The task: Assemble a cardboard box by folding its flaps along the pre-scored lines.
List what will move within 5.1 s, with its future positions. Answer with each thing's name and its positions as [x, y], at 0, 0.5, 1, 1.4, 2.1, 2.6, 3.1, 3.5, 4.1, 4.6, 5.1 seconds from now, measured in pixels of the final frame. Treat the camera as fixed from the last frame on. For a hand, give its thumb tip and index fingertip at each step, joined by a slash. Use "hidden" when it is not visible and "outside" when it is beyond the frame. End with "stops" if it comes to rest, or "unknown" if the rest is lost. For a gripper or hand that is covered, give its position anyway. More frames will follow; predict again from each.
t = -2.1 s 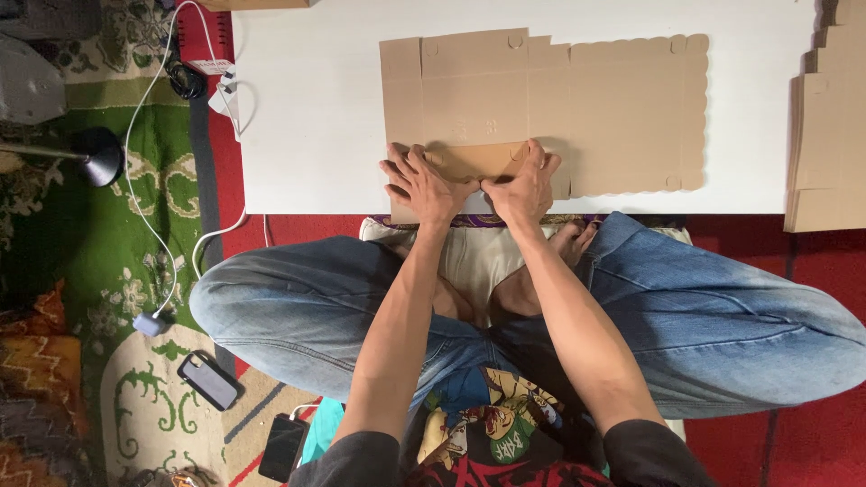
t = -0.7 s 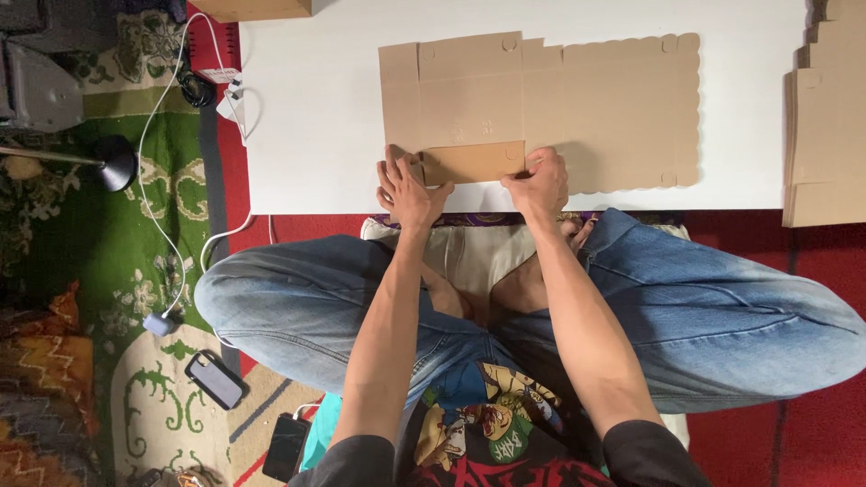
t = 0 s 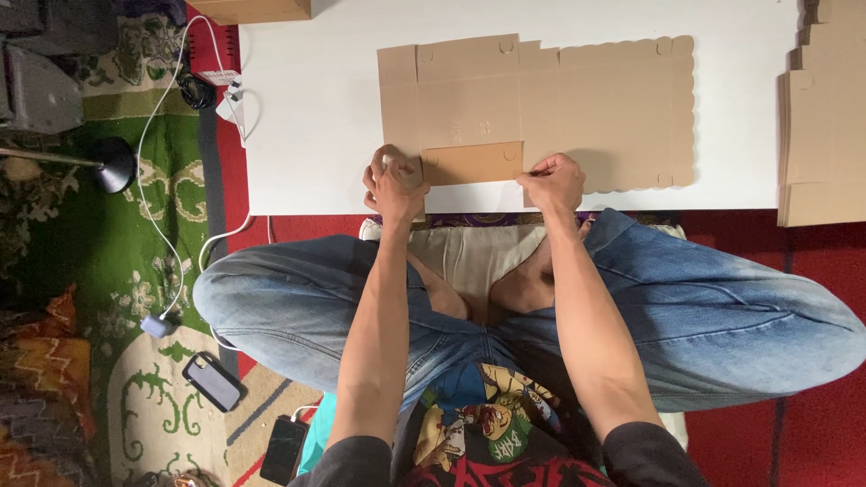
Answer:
left hand: [425, 191]/[411, 174] [423, 192]/[405, 167] [429, 191]/[400, 167] [445, 189]/[402, 163] [466, 180]/[416, 153] [475, 183]/[425, 159] [470, 182]/[419, 157] [456, 184]/[410, 161] [436, 185]/[396, 161] [428, 186]/[397, 159] [429, 185]/[398, 158]
right hand: [524, 180]/[534, 173] [526, 182]/[533, 173] [523, 185]/[529, 176] [507, 183]/[522, 176] [487, 177]/[507, 173] [482, 180]/[505, 176] [486, 182]/[508, 179] [503, 178]/[518, 178] [522, 176]/[530, 173] [530, 177]/[533, 172] [530, 175]/[533, 170]

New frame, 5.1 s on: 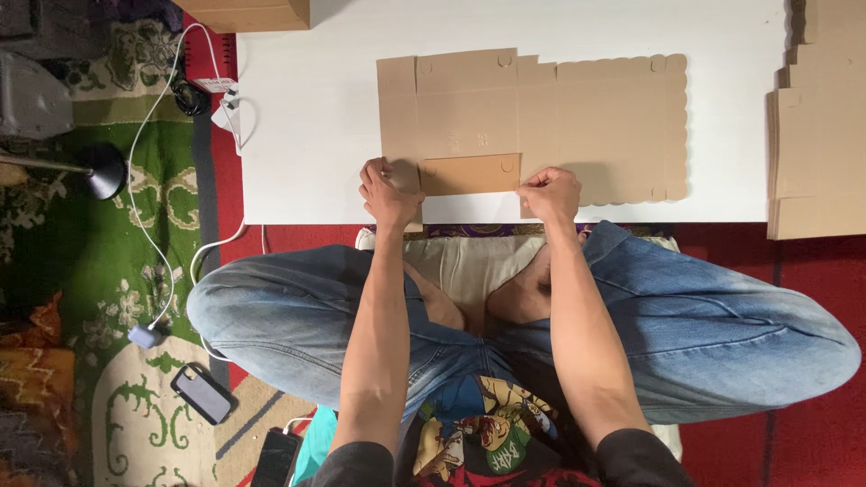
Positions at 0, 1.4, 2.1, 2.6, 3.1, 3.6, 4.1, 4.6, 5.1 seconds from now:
left hand: [421, 201]/[390, 173] [419, 200]/[391, 178] [420, 201]/[392, 178] [423, 201]/[394, 177] [456, 195]/[407, 166] [480, 191]/[423, 148] [477, 189]/[415, 150] [449, 194]/[389, 163] [437, 194]/[379, 167]
right hand: [523, 193]/[525, 187] [451, 193]/[462, 186] [465, 195]/[475, 191] [485, 194]/[497, 192] [486, 193]/[497, 191] [487, 191]/[498, 189] [489, 190]/[500, 188] [497, 191]/[511, 185] [508, 191]/[551, 138]

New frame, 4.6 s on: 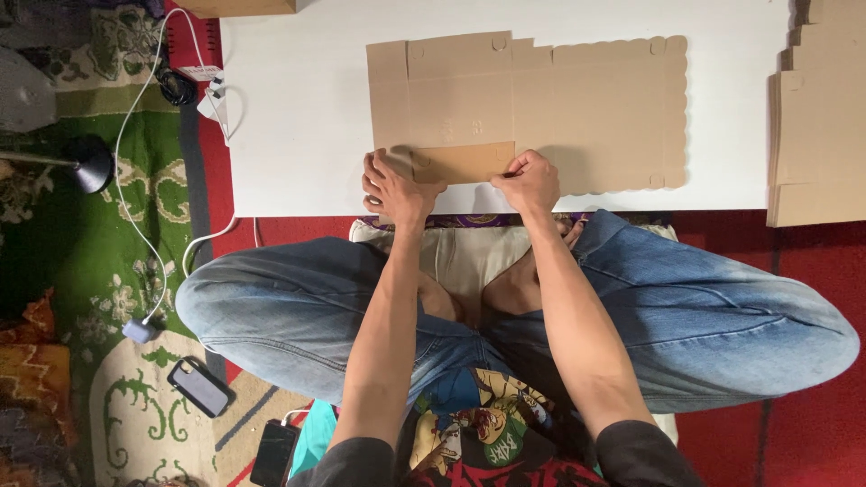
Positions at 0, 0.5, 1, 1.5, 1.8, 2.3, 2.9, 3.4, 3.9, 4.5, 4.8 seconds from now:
left hand: [446, 183]/[383, 152] [434, 184]/[373, 156] [432, 183]/[373, 155] [429, 186]/[373, 156] [419, 187]/[374, 156] [414, 187]/[374, 158] [411, 187]/[399, 143] [410, 191]/[404, 149] [416, 193]/[405, 153] [423, 193]/[404, 153] [424, 192]/[403, 151]
right hand: [495, 180]/[509, 174] [506, 180]/[550, 124] [502, 177]/[569, 116] [502, 175]/[561, 127] [510, 174]/[560, 127] [515, 175]/[559, 129] [518, 181]/[515, 136] [515, 185]/[515, 140] [515, 189]/[512, 146] [507, 188]/[512, 146] [504, 185]/[512, 140]

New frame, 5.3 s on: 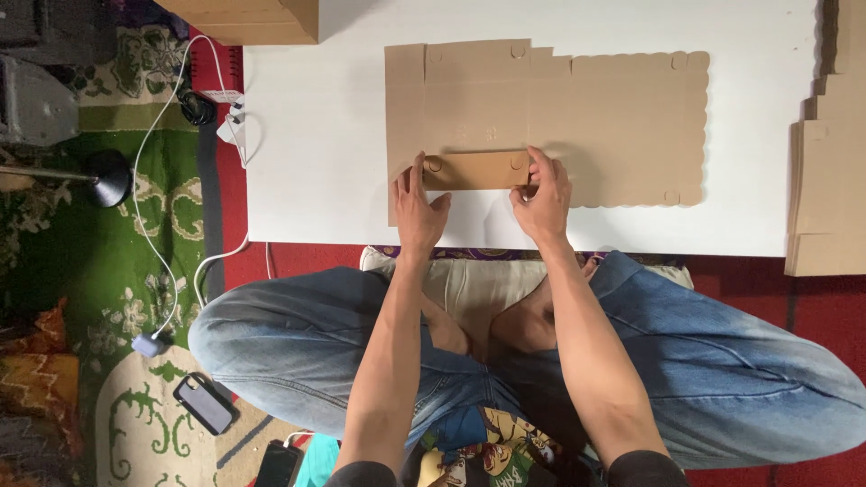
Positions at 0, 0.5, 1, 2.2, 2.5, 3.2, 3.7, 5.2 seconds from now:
flat die-cut cardboard box blank: [545, 127] [548, 125] [547, 122] [544, 122] [544, 121] [544, 115] stops
left hand: [447, 198]/[421, 155] [449, 195]/[423, 152] [450, 200]/[424, 154] [446, 208]/[420, 160] [447, 214]/[421, 168] [444, 221]/[421, 177] [440, 220]/[421, 184] [433, 206]/[436, 195]
right hand: [521, 193]/[531, 151] [520, 193]/[534, 150] [516, 201]/[536, 151] [521, 208]/[534, 169] [523, 204]/[532, 172] [529, 195]/[531, 176] [526, 195]/[530, 180] [521, 204]/[516, 197]

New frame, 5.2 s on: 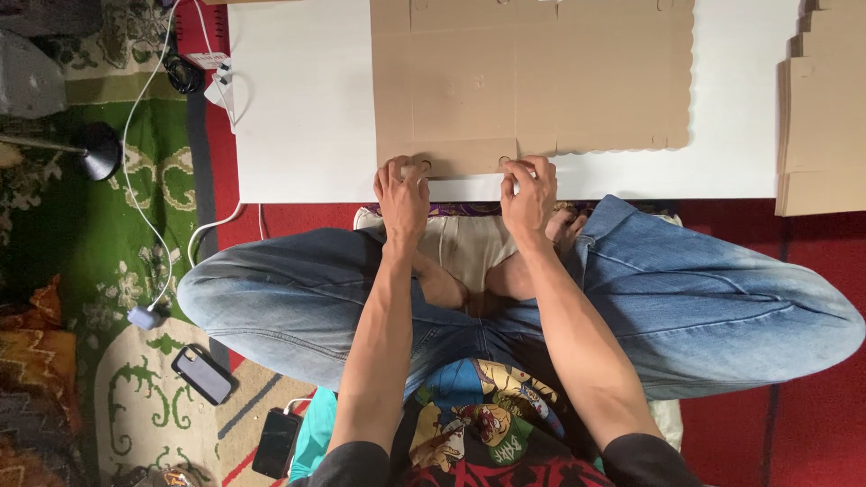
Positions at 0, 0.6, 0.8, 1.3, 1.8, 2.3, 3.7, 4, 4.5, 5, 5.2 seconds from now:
flat die-cut cardboard box blank: [532, 77] [531, 75] [532, 77] [543, 74] [544, 80] [544, 85] [464, 121] [464, 120] [467, 128] stops
left hand: [423, 182]/[425, 171] [438, 176]/[428, 165] [443, 173]/[434, 162] [502, 158]/[502, 135] [544, 147]/[547, 118] [552, 157]/[544, 124] [474, 215]/[463, 168] [465, 214]/[462, 169] [464, 218]/[465, 174] stops
right hand: [511, 175]/[505, 168] [509, 174]/[502, 166] [507, 167]/[500, 163] [551, 126]/[550, 120] [620, 124]/[648, 103] [609, 130]/[639, 117] [481, 200]/[489, 170] [483, 201]/[491, 172] [483, 215]/[491, 180] stops

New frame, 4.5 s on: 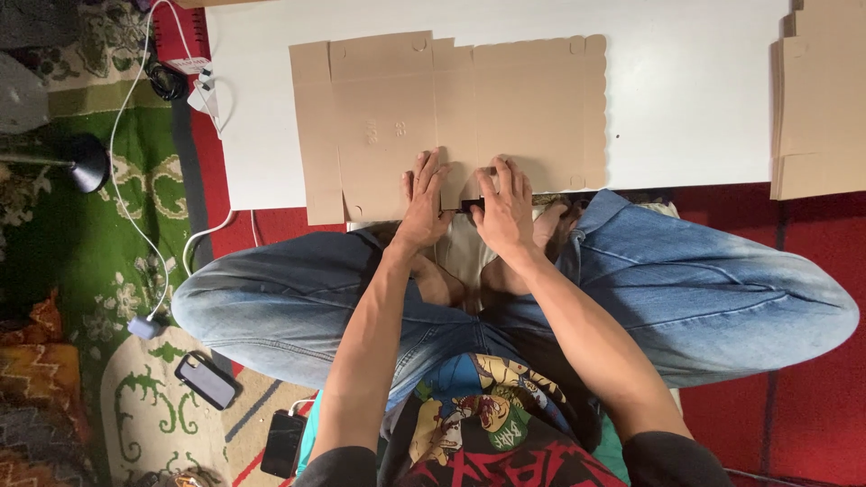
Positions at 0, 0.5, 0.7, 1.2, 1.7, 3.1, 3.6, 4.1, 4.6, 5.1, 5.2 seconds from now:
left hand: [453, 214]/[452, 169] [451, 213]/[453, 168] [451, 214]/[453, 169] [456, 208]/[456, 172] [458, 191]/[452, 168] [459, 165]/[445, 152] [460, 169]/[433, 146] [461, 166]/[450, 162] [458, 173]/[452, 164] stops
right hand: [472, 210]/[479, 174] [472, 207]/[479, 173] [471, 204]/[480, 175] [470, 200]/[481, 181] [467, 191]/[482, 178] [470, 168]/[483, 173] [471, 169]/[487, 172] [472, 170]/[489, 171] [472, 171]/[488, 172] [465, 175]/[485, 171] [466, 175]/[486, 171]

